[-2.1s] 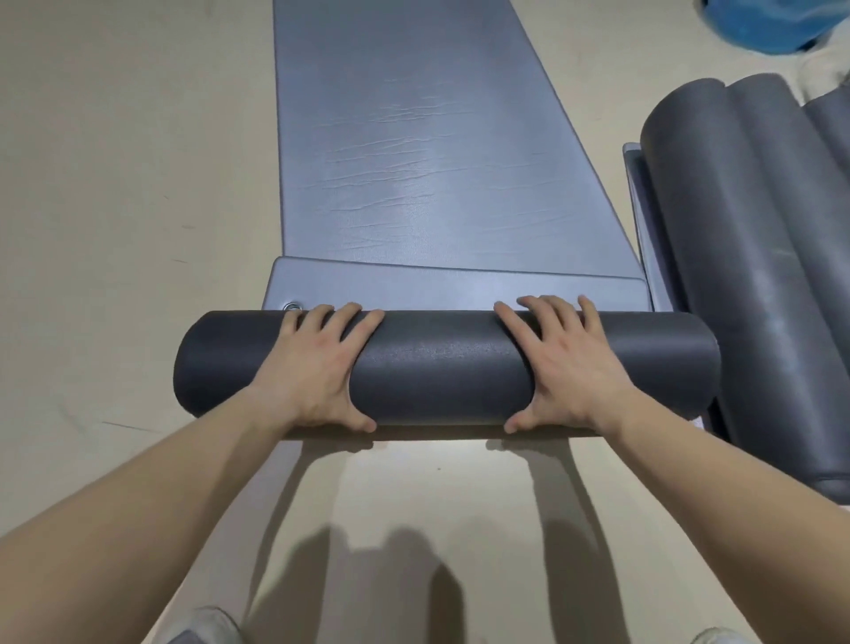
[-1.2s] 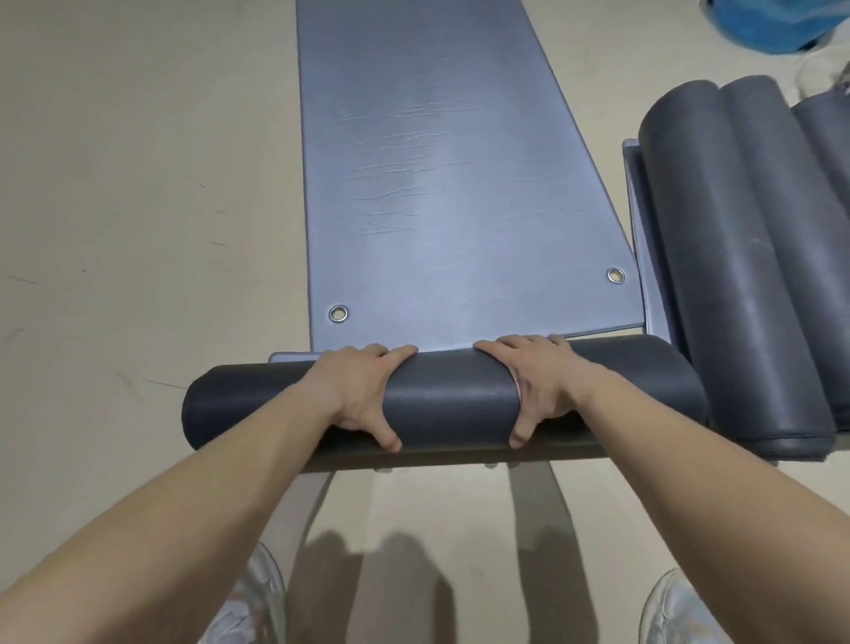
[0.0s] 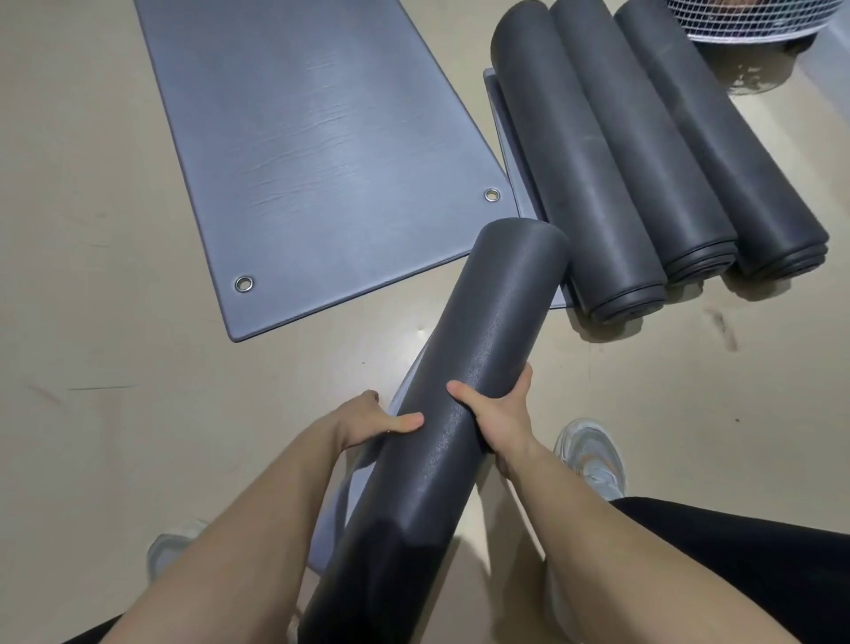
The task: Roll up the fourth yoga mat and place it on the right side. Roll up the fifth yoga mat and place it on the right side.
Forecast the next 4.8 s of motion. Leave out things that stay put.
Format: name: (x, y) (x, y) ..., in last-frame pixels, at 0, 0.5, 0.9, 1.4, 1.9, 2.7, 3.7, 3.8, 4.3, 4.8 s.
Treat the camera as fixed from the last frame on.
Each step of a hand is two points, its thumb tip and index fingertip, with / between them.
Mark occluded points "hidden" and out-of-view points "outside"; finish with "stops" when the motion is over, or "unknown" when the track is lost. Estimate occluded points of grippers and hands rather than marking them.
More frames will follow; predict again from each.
gray yoga mat: (442, 425) (466, 370) (481, 365) (494, 256) (511, 211) (530, 212) stops
gray yoga mat with Avocado Gym logo: (308, 120) (308, 120) (308, 120) (308, 120) (308, 120) (289, 103) (203, 165) (199, 174) (213, 182) (227, 227)
left hand: (431, 415)/(388, 412) (455, 346)/(427, 382) (469, 386)/(429, 389) (475, 237)/(459, 266) (484, 191)/(467, 213) (310, 288)/(315, 287) (165, 445)/(185, 427) (141, 443)/(159, 425) (149, 348)/(142, 342) (221, 434)/(201, 414)
right hand: (445, 387)/(507, 356) (478, 318)/(517, 298) (491, 347)/(532, 304) (487, 195)/(534, 146) (504, 176)/(516, 147) (452, 268)/(445, 226) (423, 372)/(406, 367) (394, 374)/(399, 370) (350, 294)/(340, 275) (334, 397)/(342, 353)

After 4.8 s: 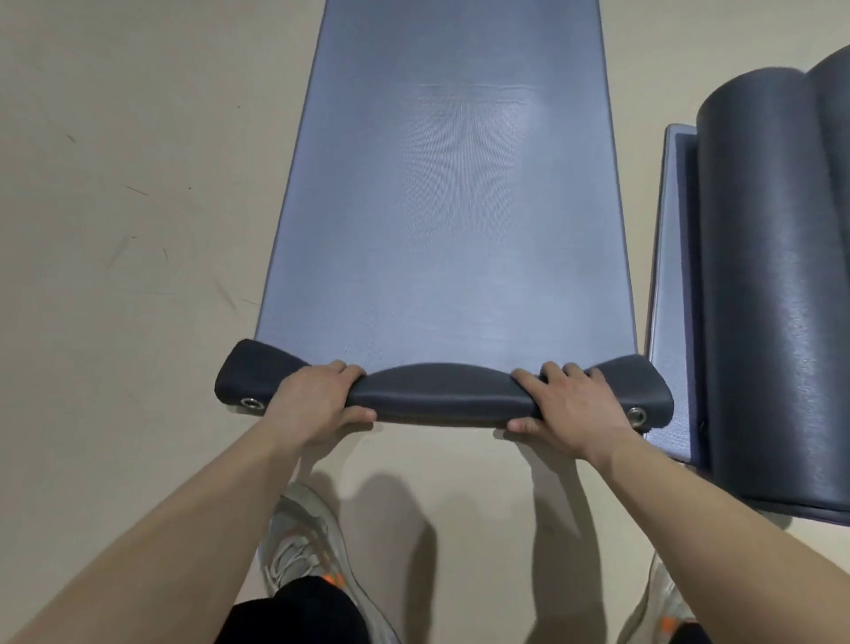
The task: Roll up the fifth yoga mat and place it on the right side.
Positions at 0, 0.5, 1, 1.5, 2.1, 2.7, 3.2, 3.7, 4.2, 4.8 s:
gray yoga mat with Avocado Gym logo: (452, 199) (446, 220) (447, 234) (449, 252) (452, 258) (453, 271) (449, 282) (451, 269) (457, 294) (448, 294)
left hand: (378, 409)/(359, 378) (376, 354)/(341, 363) (406, 386)/(401, 320) (386, 391)/(408, 346) (425, 395)/(418, 318) (406, 404)/(419, 339) (422, 398)/(423, 321) (437, 362)/(417, 303) (430, 395)/(431, 318) (396, 383)/(413, 312)
right hand: (503, 421)/(518, 373) (504, 362)/(508, 340) (480, 400)/(503, 338) (497, 405)/(498, 343) (493, 408)/(490, 328) (496, 404)/(484, 334) (503, 397)/(497, 328) (495, 363)/(499, 311) (497, 430)/(490, 327) (492, 383)/(480, 312)

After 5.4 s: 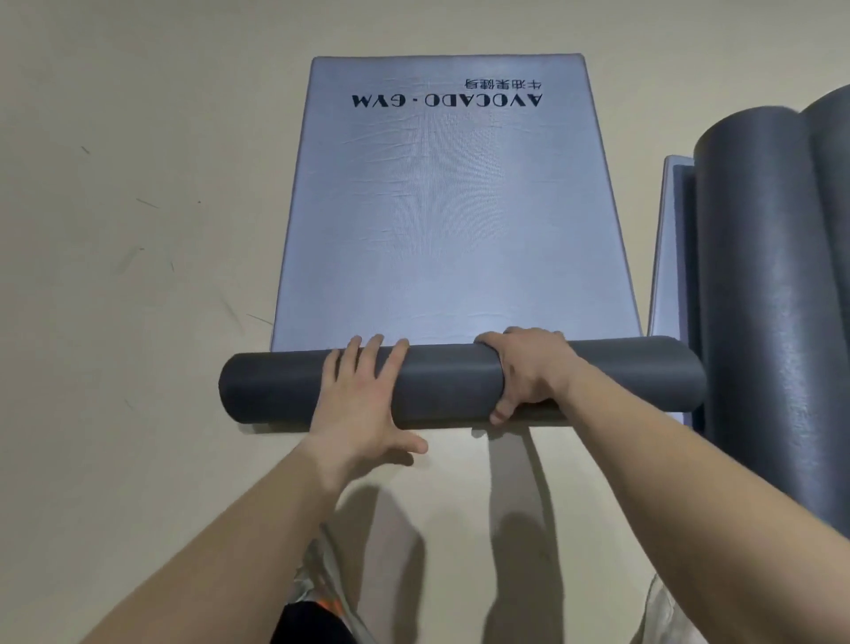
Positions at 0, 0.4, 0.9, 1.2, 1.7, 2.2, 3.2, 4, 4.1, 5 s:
gray yoga mat with Avocado Gym logo: (454, 339) (449, 305) (456, 380) (456, 363) (460, 317) (453, 348) (453, 316) (451, 338) (450, 330) (448, 331)
left hand: (427, 445)/(399, 343) (413, 391)/(400, 297) (393, 457)/(411, 379) (419, 426)/(393, 338) (423, 387)/(398, 284) (410, 412)/(411, 328) (395, 371)/(390, 282) (404, 386)/(400, 286) (413, 387)/(408, 282) (408, 369)/(392, 274)
right hand: (486, 423)/(476, 345) (479, 383)/(473, 293) (486, 470)/(487, 373) (486, 437)/(478, 344) (481, 379)/(484, 282) (492, 416)/(483, 322) (492, 358)/(479, 286) (487, 407)/(486, 305) (487, 382)/(481, 290) (487, 413)/(484, 294)

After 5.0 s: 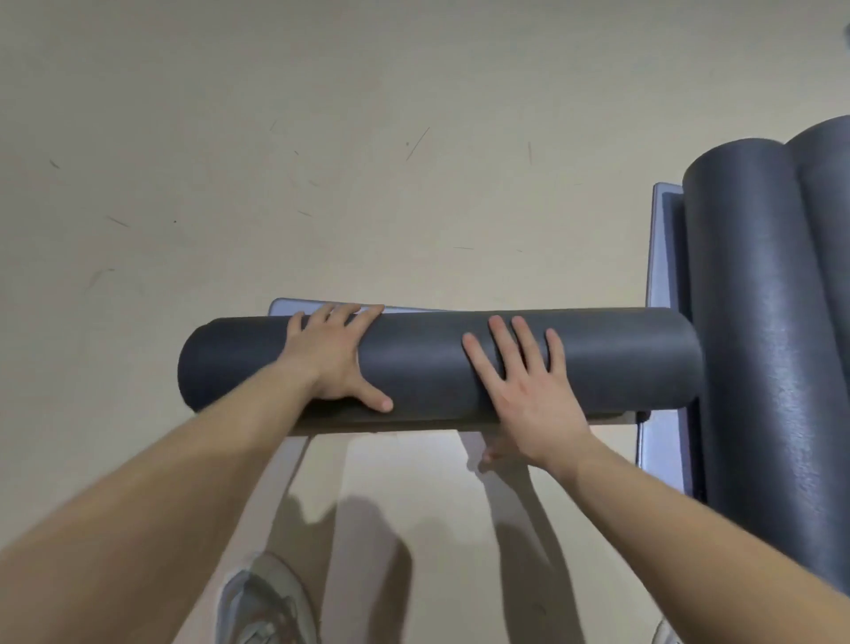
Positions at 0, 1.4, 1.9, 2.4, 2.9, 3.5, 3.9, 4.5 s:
gray yoga mat with Avocado Gym logo: (438, 365) (383, 369) (402, 380) (389, 368) (391, 371) (387, 368) (385, 365) (421, 402)
left hand: (396, 407)/(379, 302) (446, 402)/(427, 457) (278, 327)/(195, 306) (209, 293)/(151, 303) (206, 309)/(151, 318) (235, 327)/(138, 305) (272, 353)/(264, 405) (416, 357)/(389, 375)
right hand: (480, 453)/(477, 327) (413, 368)/(433, 326) (533, 401)/(646, 404) (545, 386)/(630, 388) (561, 407)/(622, 411) (480, 426)/(536, 347) (406, 418)/(423, 313) (408, 404)/(461, 359)

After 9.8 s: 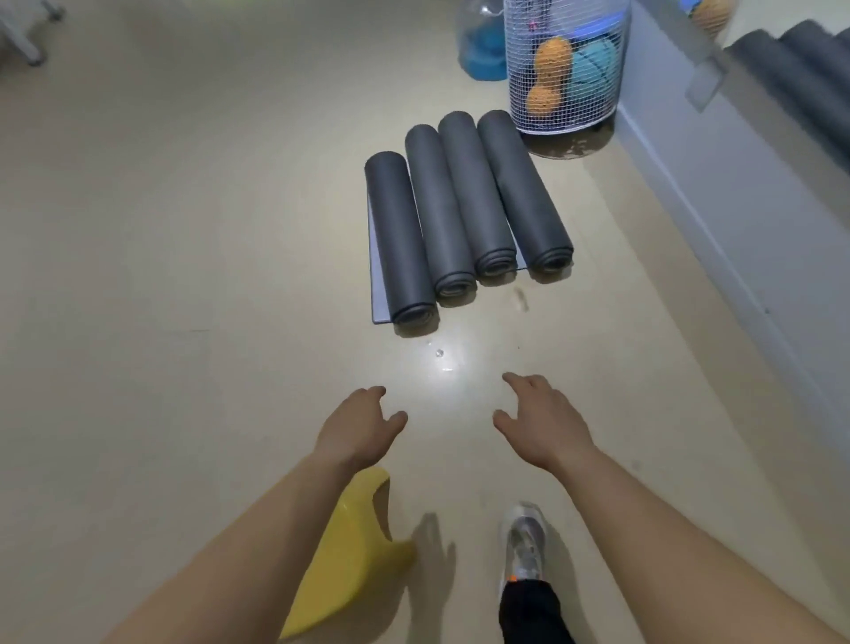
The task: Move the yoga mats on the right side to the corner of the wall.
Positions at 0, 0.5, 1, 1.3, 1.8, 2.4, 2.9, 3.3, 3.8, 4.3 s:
left hand: (401, 409)/(381, 385) (313, 221)/(303, 221) (326, 139)/(325, 142) (355, 149)/(354, 144) (393, 173)/(385, 154) (388, 166)/(390, 158) (387, 175)/(394, 159) (374, 159)/(378, 171) (370, 159)/(377, 176) (374, 167)/(370, 173)
right hand: (499, 410)/(507, 372) (386, 225)/(397, 214) (369, 173)/(390, 175) (392, 212)/(415, 224) (411, 280)/(420, 304) (400, 271)/(408, 301) (385, 262)/(426, 261) (388, 278)/(393, 315) (386, 276)/(392, 312) (377, 257)/(400, 277)

